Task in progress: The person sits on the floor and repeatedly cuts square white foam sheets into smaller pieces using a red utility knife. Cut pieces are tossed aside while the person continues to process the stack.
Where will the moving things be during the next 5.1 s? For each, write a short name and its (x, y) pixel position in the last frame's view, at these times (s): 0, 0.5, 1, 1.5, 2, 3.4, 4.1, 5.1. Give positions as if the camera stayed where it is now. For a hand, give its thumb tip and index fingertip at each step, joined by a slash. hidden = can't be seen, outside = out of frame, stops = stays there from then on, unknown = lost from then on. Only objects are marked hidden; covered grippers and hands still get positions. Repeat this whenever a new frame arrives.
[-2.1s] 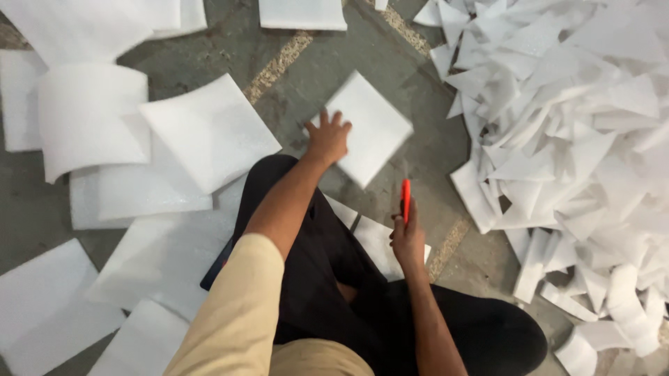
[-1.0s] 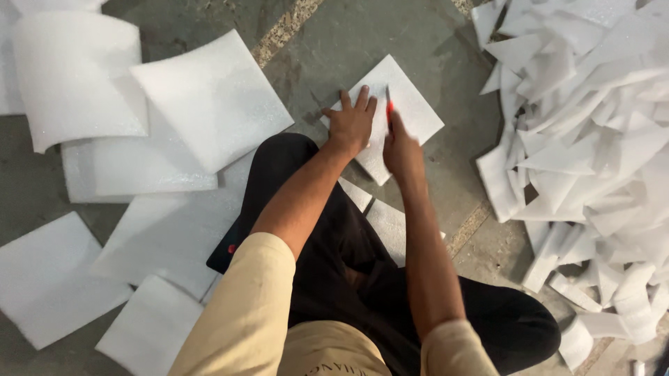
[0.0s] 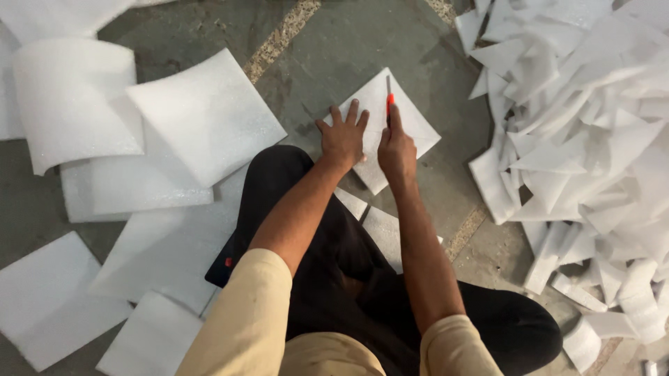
red utility knife: (390, 103) (387, 120) (386, 208) (386, 112) (382, 217) (387, 137) (437, 159) (397, 199)
square white foam sheet: (380, 132) (383, 129) (387, 124) (381, 130) (383, 127) (382, 127) (390, 152) (383, 160)
left hand: (363, 159)/(366, 110) (366, 158)/(367, 110) (371, 159)/(364, 117) (366, 164)/(366, 112) (367, 159)/(366, 114) (363, 142)/(372, 109) (370, 143)/(354, 108) (386, 149)/(381, 128)
right hand: (387, 130)/(395, 103) (387, 141)/(390, 118) (384, 232)/(392, 207) (385, 135)/(392, 111) (381, 241)/(388, 212) (386, 161)/(390, 137) (422, 172)/(424, 170) (385, 206)/(395, 194)

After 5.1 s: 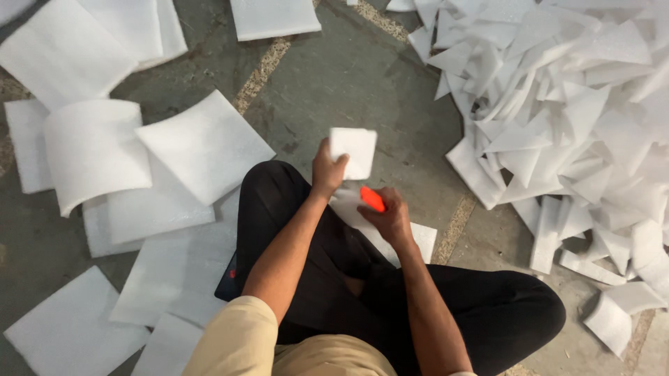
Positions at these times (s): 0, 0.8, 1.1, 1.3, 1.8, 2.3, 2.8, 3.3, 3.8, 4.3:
red utility knife: (371, 198) (436, 180) (421, 184) (477, 190) (463, 195) (429, 183) (469, 189) (461, 187) (362, 141) (353, 109)
square white foam sheet: (352, 167) (339, 158) (396, 222) (380, 242) hidden hidden hidden hidden hidden hidden
square white foam sheet: (207, 146) (207, 146) (207, 146) (207, 146) (207, 146) (244, 106) (406, 200) (355, 149) stops
left hand: (353, 158)/(347, 142) (345, 162)/(332, 148) (396, 228)/(400, 187) (412, 238)/(429, 194) (346, 108)/(319, 66) (216, 123)/(193, 107) (390, 168)/(397, 184) (328, 152)/(302, 148) (342, 178)/(347, 132) (344, 178)/(346, 129)
right hand: (361, 206)/(369, 195) (408, 188)/(418, 192) (416, 187)/(416, 188) (466, 190)/(454, 191) (454, 190)/(444, 190) (411, 191)/(410, 190) (443, 198)/(436, 188) (434, 194)/(447, 184) (363, 168)/(370, 142) (354, 128)/(356, 105)

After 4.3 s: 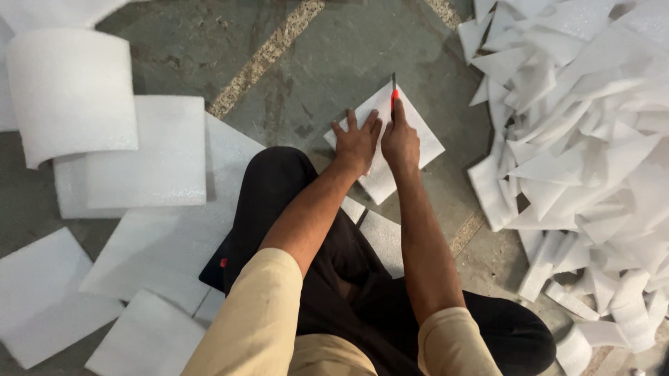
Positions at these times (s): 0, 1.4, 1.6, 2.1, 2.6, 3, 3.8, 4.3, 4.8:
red utility knife: (395, 99) (399, 104) (396, 99) (379, 239) (392, 142) (392, 125) (387, 186) (391, 117) (379, 222)
left hand: (364, 173)/(379, 118) (359, 165)/(373, 116) (362, 165)/(373, 116) (365, 172)/(373, 119) (369, 172)/(370, 123) (369, 169)/(370, 121) (369, 164)/(369, 129) (367, 162)/(374, 121) (369, 160)/(376, 119)
right hand: (390, 122)/(400, 95) (394, 130)/(405, 105) (394, 121)/(402, 97) (380, 260)/(385, 234) (389, 167)/(399, 142) (388, 148)/(396, 125) (384, 212)/(395, 187) (387, 142)/(395, 118) (378, 247)/(386, 219)

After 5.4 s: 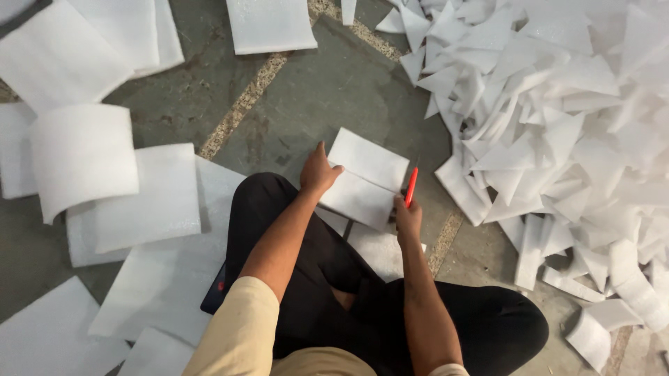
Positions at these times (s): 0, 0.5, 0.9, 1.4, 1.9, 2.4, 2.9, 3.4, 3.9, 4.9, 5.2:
red utility knife: (412, 185) (396, 182) (397, 176) (377, 218) (410, 197) (420, 202) (424, 213) (392, 200) (424, 198) (441, 203) (463, 207)
square white foam sheet: (364, 179) (367, 176) (368, 174) (357, 219) (363, 201) (379, 257) hidden hidden hidden hidden hidden
square white foam sheet: (271, 21) (271, 21) (271, 21) (271, 21) (271, 21) (271, 21) (271, 21) (264, 9) (357, 101) (403, 222) (375, 170)
left hand: (342, 168)/(323, 144) (366, 172)/(356, 155) (357, 171)/(356, 158) (365, 206)/(364, 186) (356, 203)/(347, 184) (385, 267)/(394, 216) outside (269, 43)/(269, 14) (320, 103)/(330, 104) (395, 229)/(393, 211) (349, 178)/(341, 164)
right hand: (396, 198)/(397, 195) (378, 191)/(381, 181) (374, 195)/(373, 185) (365, 226)/(379, 208) (390, 213)/(404, 203) (417, 209)/(413, 204) (418, 203)/(408, 209) (380, 206)/(378, 205) (406, 202)/(402, 202) (424, 210)/(432, 208) (445, 208)/(453, 206)

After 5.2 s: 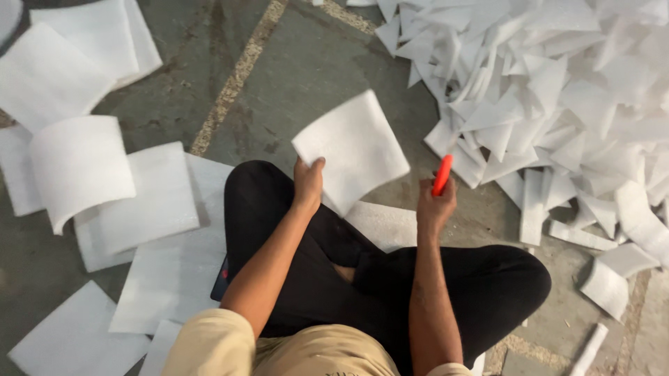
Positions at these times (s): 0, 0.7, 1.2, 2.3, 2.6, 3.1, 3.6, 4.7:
red utility knife: (442, 175) (376, 178) (334, 156) (318, 119) (318, 117) (334, 177) (352, 220) (330, 109)
square white foam sheet: (351, 150) (324, 146) (327, 148) (324, 151) (326, 150) (327, 152) (330, 139) (338, 146)
left hand: (324, 161)/(317, 149) (316, 178)/(317, 134) (316, 180)/(316, 128) (313, 181)/(311, 134) (315, 179)/(312, 133) (318, 181)/(315, 133) (329, 171)/(319, 151) (328, 179)/(324, 132)
right hand: (424, 179)/(432, 176) (370, 196)/(379, 181) (336, 176)/(342, 149) (321, 142)/(321, 117) (320, 137)/(321, 114) (341, 202)/(338, 175) (356, 245)/(359, 217) (332, 129)/(333, 105)

